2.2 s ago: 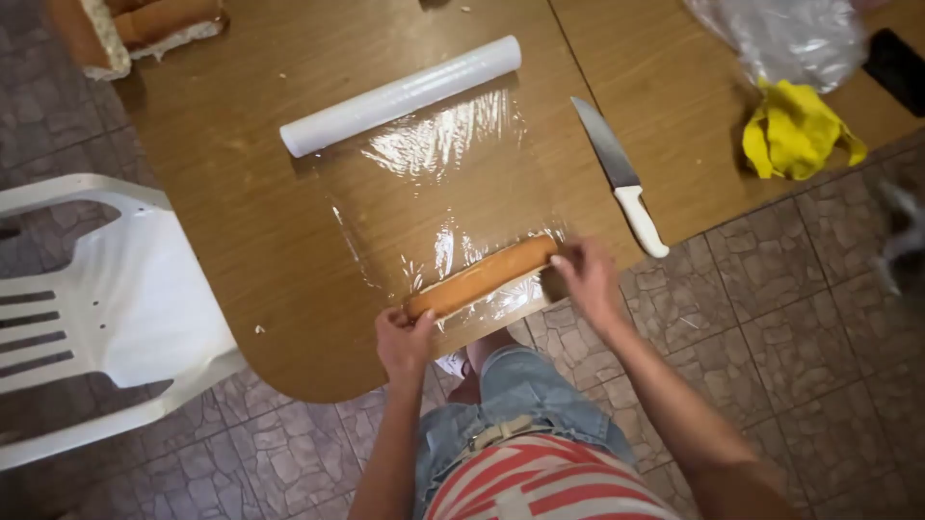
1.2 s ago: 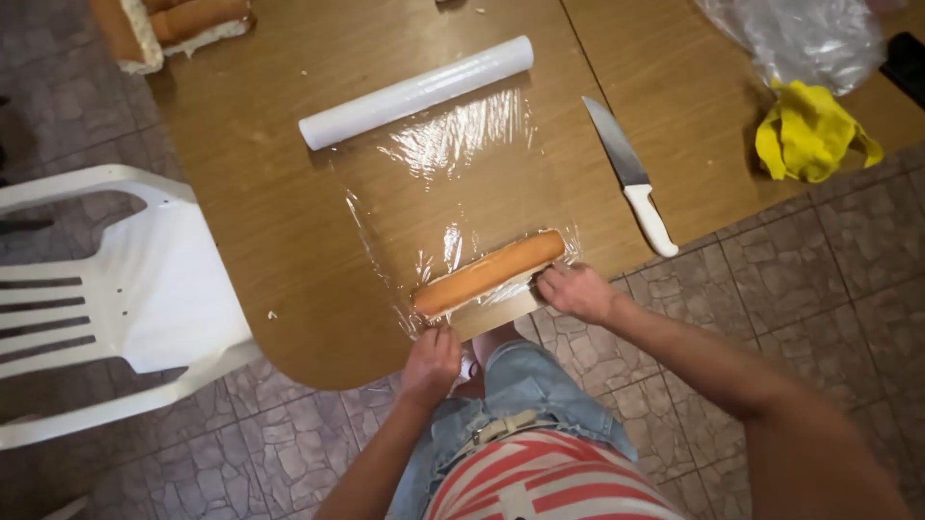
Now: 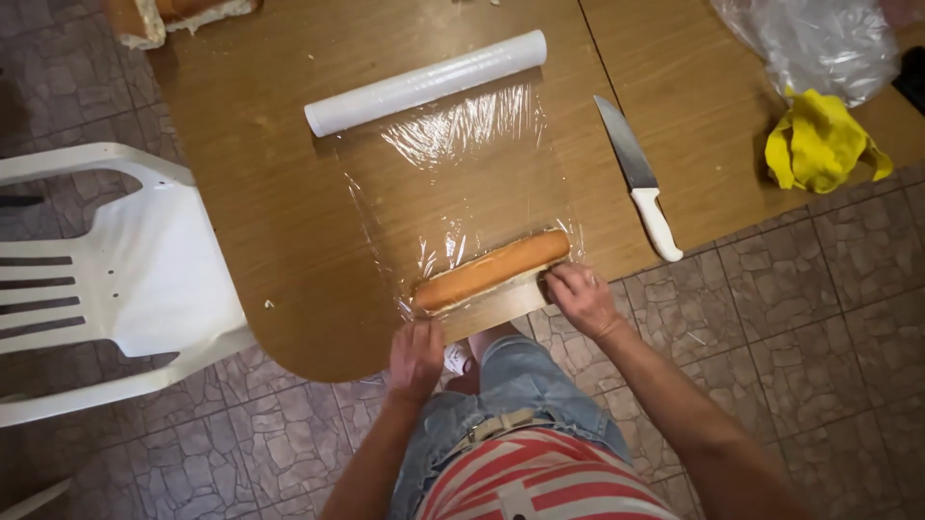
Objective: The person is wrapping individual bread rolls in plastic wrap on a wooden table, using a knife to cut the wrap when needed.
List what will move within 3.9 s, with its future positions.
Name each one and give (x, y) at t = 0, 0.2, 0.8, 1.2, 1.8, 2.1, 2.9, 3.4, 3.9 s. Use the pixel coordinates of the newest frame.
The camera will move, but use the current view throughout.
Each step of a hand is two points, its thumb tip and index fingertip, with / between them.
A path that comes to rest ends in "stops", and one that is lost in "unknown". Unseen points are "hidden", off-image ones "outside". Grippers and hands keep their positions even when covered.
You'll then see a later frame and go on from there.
long bread roll: (491, 270) (492, 270) (478, 259) (468, 248) (473, 242) (473, 240) (484, 241) stops
left hand: (432, 326)/(435, 323) (436, 325)/(440, 321) (418, 282)/(417, 277) (409, 269)/(411, 263) (382, 263)/(380, 256) (484, 262)/(477, 237) (499, 243)/(492, 213) stops
right hand: (547, 279)/(547, 277) (545, 278)/(543, 273) (533, 236)/(536, 231) (522, 225)/(507, 218) (521, 218)/(503, 221) (519, 221)/(502, 220) (557, 222)/(561, 214) (559, 220)/(574, 198) (548, 220)/(550, 215)

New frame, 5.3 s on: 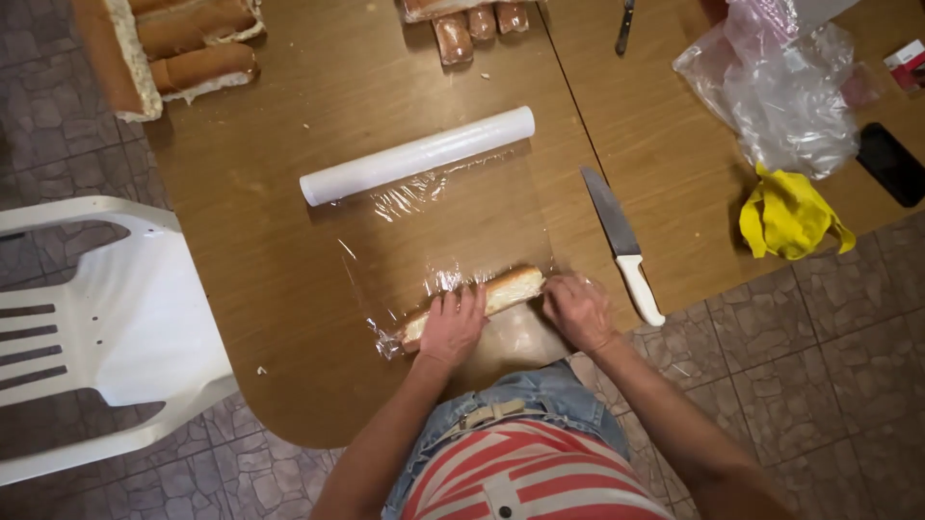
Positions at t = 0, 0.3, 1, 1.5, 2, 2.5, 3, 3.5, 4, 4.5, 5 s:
left hand: (487, 313)/(481, 285) (487, 312)/(482, 285) (487, 311)/(482, 286) (488, 312)/(482, 285) (487, 311)/(482, 285) (487, 310)/(482, 285) (489, 311)/(483, 283) (486, 308)/(482, 285) (488, 313)/(482, 287) (485, 313)/(474, 287) (469, 297)/(445, 287)
right hand: (545, 289)/(546, 289) (549, 290)/(551, 287) (536, 293)/(534, 291) (550, 284)/(547, 280) (534, 291)/(541, 292) (571, 269)/(572, 267) (538, 288)/(542, 287) (543, 283)/(543, 280) (570, 264)/(587, 271) (475, 318)/(475, 278) (469, 287)/(485, 265)

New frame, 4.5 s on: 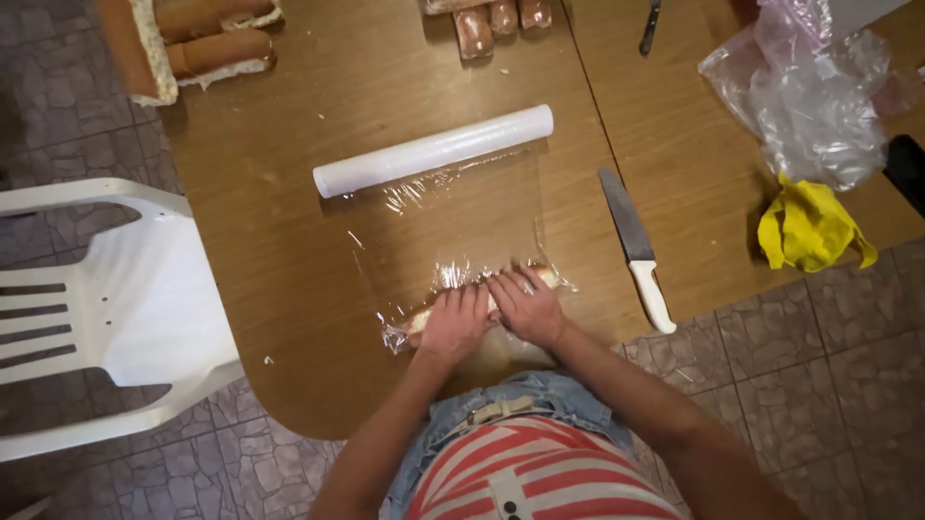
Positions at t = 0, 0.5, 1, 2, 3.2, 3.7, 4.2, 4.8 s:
long bread roll: (483, 302) (480, 290) (484, 291) (473, 279) (468, 261) (464, 247) (462, 233) (465, 250)
left hand: (495, 313)/(484, 286) (478, 296)/(455, 284) (478, 296)/(457, 283) (449, 287)/(448, 275) (479, 277)/(457, 246) (468, 273)/(451, 240) (464, 241)/(445, 214) (467, 265)/(453, 232)
right hand: (485, 319)/(487, 277) (479, 286)/(497, 264) (563, 248)/(582, 228) (473, 275)/(476, 248) (466, 258)/(479, 242) (468, 243)/(466, 225) (466, 245)/(462, 203) (473, 255)/(473, 227)

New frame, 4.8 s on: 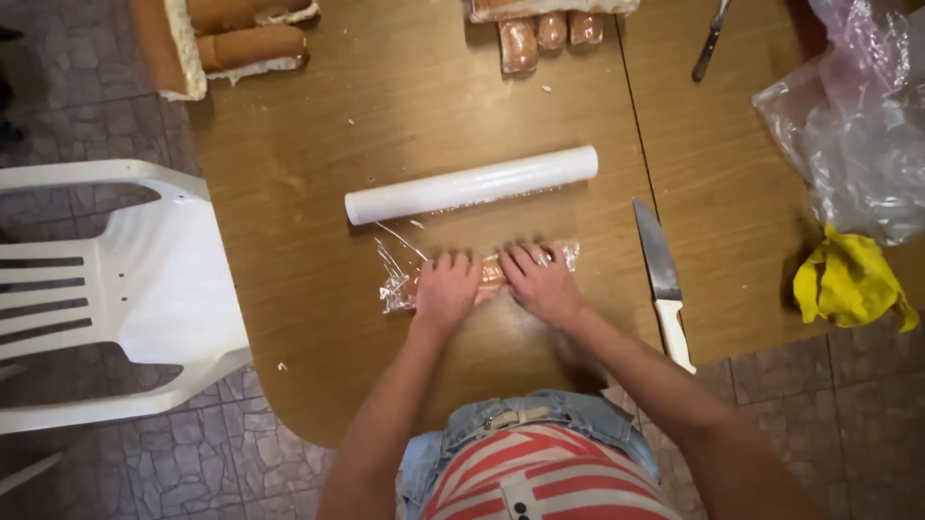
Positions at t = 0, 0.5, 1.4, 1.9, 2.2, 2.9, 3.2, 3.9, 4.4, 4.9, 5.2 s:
long bread roll: (487, 274) (494, 327) (488, 334) (489, 335) (492, 336) (493, 329) (482, 334) (494, 329) (492, 333) stops
roll of plastic wrap: (471, 185) (471, 185) (460, 189) (460, 168) (460, 172) (459, 181) (459, 181) (459, 181) (459, 181) (461, 181) (465, 160)
large white-handled knife: (665, 289) (665, 289) (665, 289) (665, 289) (665, 289) (673, 272) (482, 330) (665, 276) (655, 279) (640, 298) (640, 298)
left hand: (487, 288)/(477, 255) (493, 330)/(482, 308) (508, 336)/(508, 318) (502, 327)/(509, 310) (502, 327)/(510, 316) (498, 354)/(492, 305) (461, 362)/(428, 323) (470, 357)/(428, 319) (500, 362)/(484, 316) (500, 332)/(515, 316) (494, 333)/(510, 317)
right hand: (496, 283)/(498, 253) (506, 338)/(505, 308) (434, 201)/(432, 159) (448, 196)/(440, 158) (443, 195)/(435, 155) (672, 304)/(685, 308) (516, 330)/(513, 319) (700, 283)/(685, 261) (669, 309)/(679, 284) (493, 210)/(482, 153) (494, 177)/(472, 148)

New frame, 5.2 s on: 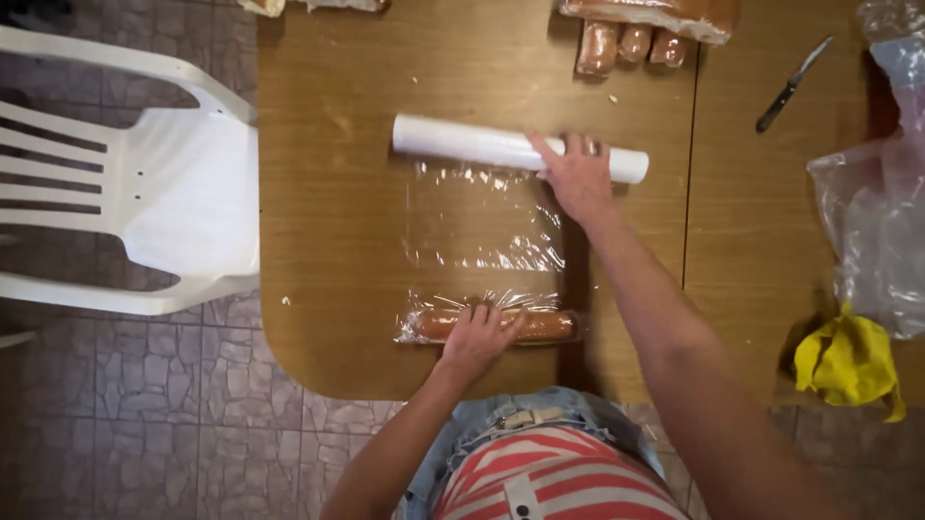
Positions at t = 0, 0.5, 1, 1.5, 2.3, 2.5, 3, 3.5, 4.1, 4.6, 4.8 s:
long bread roll: (497, 325) (497, 315) (507, 302) (498, 302) (516, 301) (506, 303) (503, 302) (535, 326) stops
roll of plastic wrap: (520, 149) (529, 129) (534, 137) stops
left hand: (505, 322)/(524, 311) (514, 340)/(525, 302) (503, 268)/(494, 261) (485, 296)/(492, 291) (466, 339)/(465, 330) (476, 364)/(460, 338) (528, 335)/(490, 277) (564, 355)/(538, 287) (548, 359)/(543, 294) (551, 358)/(550, 290) (542, 357)/(544, 299)
right hand: (541, 173)/(530, 139) (558, 178)/(564, 130) (521, 316)/(518, 288) (512, 297)/(523, 291) (482, 323)/(491, 300) (493, 325)/(503, 299) (497, 361)/(508, 295) (559, 366)/(564, 348) (552, 359)/(559, 351) (557, 365)/(564, 342) (553, 363)/(558, 342)

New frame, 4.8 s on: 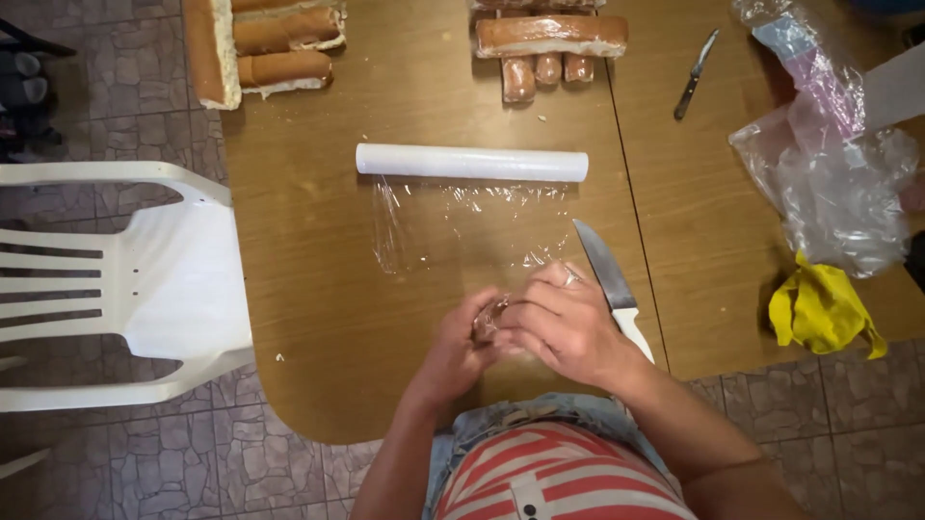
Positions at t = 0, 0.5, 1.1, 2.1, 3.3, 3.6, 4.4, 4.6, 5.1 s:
long bread roll: (490, 322) (493, 312) (496, 306) (530, 311) (500, 259) (506, 277) (503, 319) (504, 320) (510, 335)
left hand: (513, 350)/(503, 296) (519, 355)/(509, 315) (528, 331)/(497, 299) (579, 392)/(525, 350) (515, 333)/(512, 309) (514, 347)/(472, 252) (531, 348)/(507, 289) (537, 362)/(509, 296) (541, 360)/(514, 305)
right hand: (496, 338)/(501, 321) (485, 267)/(494, 276) (474, 252)/(484, 257) (546, 282)/(508, 300) (478, 308)/(500, 260) (481, 308)/(515, 260) (526, 347)/(526, 332) (510, 356)/(523, 340) (512, 309)/(509, 300)

